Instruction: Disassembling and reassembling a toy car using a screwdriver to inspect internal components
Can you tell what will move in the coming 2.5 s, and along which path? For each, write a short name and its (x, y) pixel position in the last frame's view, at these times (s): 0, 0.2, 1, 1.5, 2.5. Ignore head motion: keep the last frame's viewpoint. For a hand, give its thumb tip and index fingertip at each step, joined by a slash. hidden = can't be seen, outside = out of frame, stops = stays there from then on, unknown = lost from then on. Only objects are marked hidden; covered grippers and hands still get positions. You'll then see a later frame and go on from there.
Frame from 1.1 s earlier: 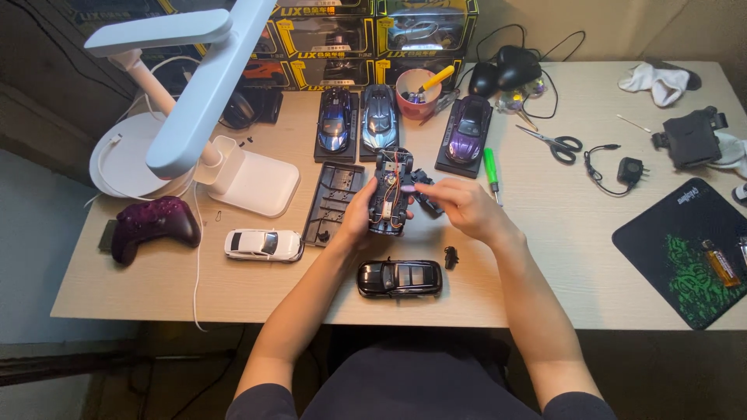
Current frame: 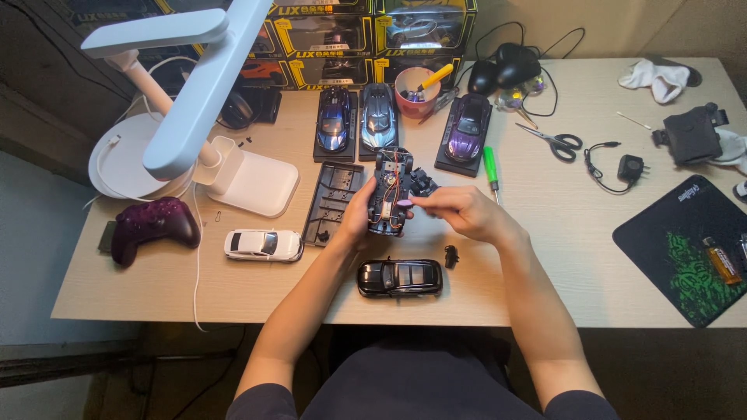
small purple brush: (409, 203) (412, 186) (425, 171) (421, 186) (392, 203)
left hand: (378, 178)/(397, 183) (381, 177)/(401, 185) (381, 179)/(403, 186) (367, 174)/(412, 184) (364, 175)/(408, 187)
right hand: (430, 200)/(415, 199) (431, 193)/(417, 190) (441, 185)/(428, 175) (430, 200)/(419, 174) (422, 214)/(408, 202)

